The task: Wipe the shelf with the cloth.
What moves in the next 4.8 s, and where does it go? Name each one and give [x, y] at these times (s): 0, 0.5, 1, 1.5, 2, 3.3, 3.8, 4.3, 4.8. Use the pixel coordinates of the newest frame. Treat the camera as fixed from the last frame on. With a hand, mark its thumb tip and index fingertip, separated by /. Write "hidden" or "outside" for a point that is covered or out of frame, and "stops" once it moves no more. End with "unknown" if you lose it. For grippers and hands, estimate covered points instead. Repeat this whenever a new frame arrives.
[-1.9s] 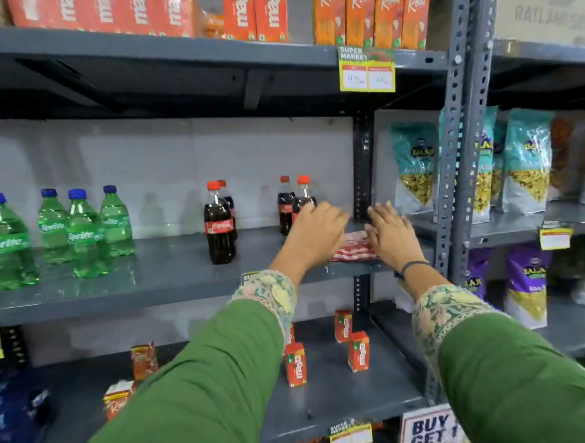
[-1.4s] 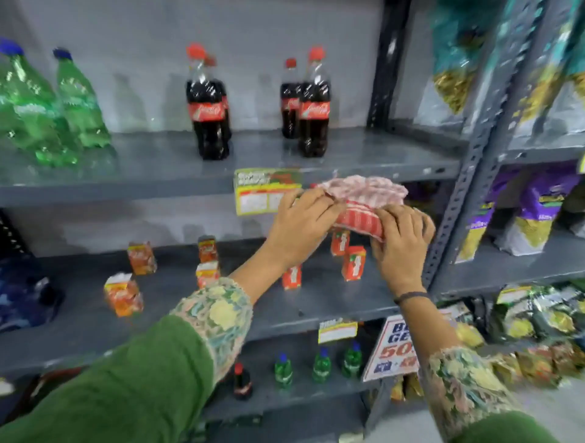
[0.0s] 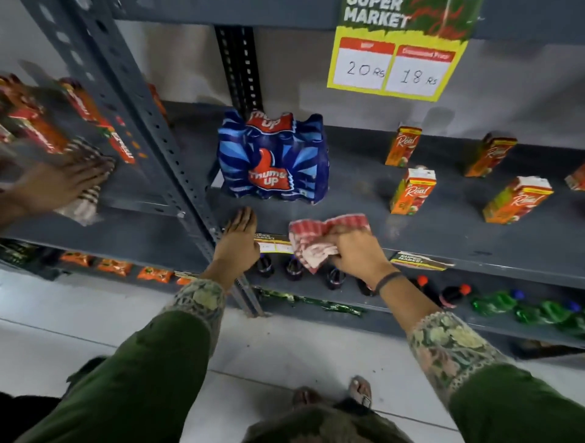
red and white checkered cloth: [324, 237] [282, 220] [346, 234] [464, 233] [486, 223] outside outside outside outside
left hand: [254, 241]/[252, 210] [242, 232]/[236, 198] [291, 233]/[280, 210] [348, 234]/[321, 215] [347, 236]/[320, 216] [458, 251]/[435, 227] [456, 250]/[435, 226] [463, 251]/[441, 227] outside/[574, 226]
right hand: [328, 256]/[315, 240] [282, 233]/[271, 224] [352, 248]/[343, 240] [468, 253]/[462, 242] [500, 249]/[489, 234] outside/[568, 266] outside outside outside

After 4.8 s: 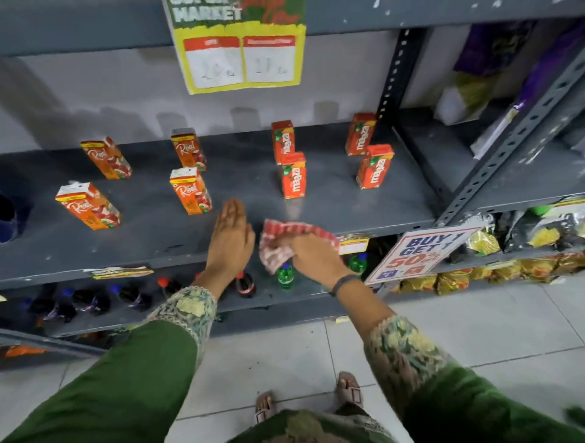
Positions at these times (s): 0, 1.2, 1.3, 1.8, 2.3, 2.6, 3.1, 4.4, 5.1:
red and white checkered cloth: [292, 242] [410, 164] [411, 168] [404, 202] [364, 213] [339, 108] [326, 167] [242, 187] [224, 247]
left hand: [246, 225]/[236, 201] [310, 220]/[285, 205] [310, 220]/[285, 204] [311, 220]/[286, 204] [276, 222]/[245, 204] [279, 227]/[249, 206] [278, 228]/[249, 205] [180, 248]/[160, 227] [180, 245]/[164, 224]
right hand: [298, 251]/[278, 241] [406, 159]/[407, 156] [408, 171]/[406, 166] [400, 203]/[398, 201] [366, 214]/[363, 193] [350, 92]/[346, 77] [325, 180]/[317, 176] [243, 202]/[243, 186] [233, 255]/[224, 237]

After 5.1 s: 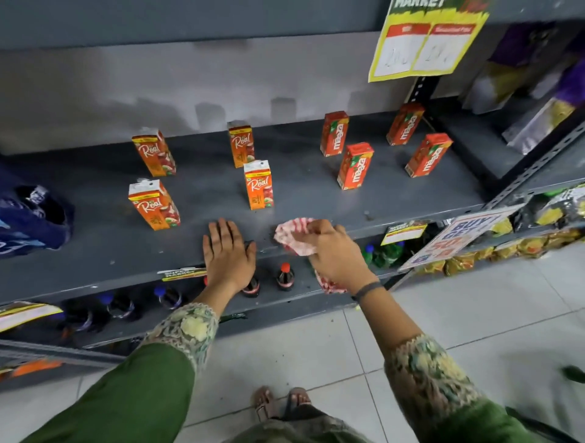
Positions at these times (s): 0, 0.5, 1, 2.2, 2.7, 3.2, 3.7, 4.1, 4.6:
red and white checkered cloth: [302, 240] [337, 208] [312, 205] [201, 204] [198, 181] [212, 259] [154, 269] [87, 270] [119, 179]
left hand: [251, 241]/[228, 221] [251, 241]/[228, 222] [248, 242]/[226, 221] [137, 260]/[109, 238] [138, 262]/[111, 239] [136, 261]/[111, 239] [76, 280]/[45, 263] [24, 284]/outside [28, 281]/outside
right hand: [315, 248]/[298, 231] [352, 218]/[349, 201] [315, 225]/[308, 206] [207, 215]/[200, 203] [208, 198]/[205, 185] [225, 268]/[226, 254] [164, 283]/[160, 267] [94, 277]/[104, 267] [82, 175]/[99, 176]

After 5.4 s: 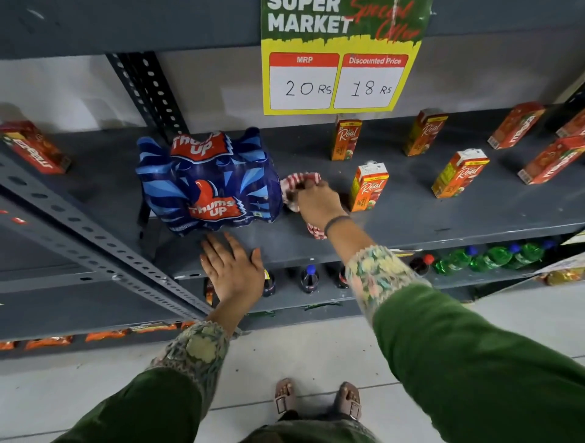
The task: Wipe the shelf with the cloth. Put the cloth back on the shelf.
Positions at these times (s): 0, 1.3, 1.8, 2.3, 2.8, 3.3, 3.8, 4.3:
red and white checkered cloth: [303, 194] [321, 209] [371, 232] [264, 240] [349, 226] [315, 223] [414, 270] outside
left hand: [255, 247]/[222, 232] [253, 250]/[222, 233] [242, 246]/[222, 233] [207, 232]/[215, 241] [260, 252]/[253, 242] [275, 267]/[263, 241] [400, 266]/[378, 260] outside
right hand: [303, 200]/[297, 195] [332, 227]/[316, 207] [375, 255]/[360, 229] [279, 249]/[260, 237] [385, 250]/[356, 219] [343, 233]/[323, 221] [422, 257]/[440, 248] outside

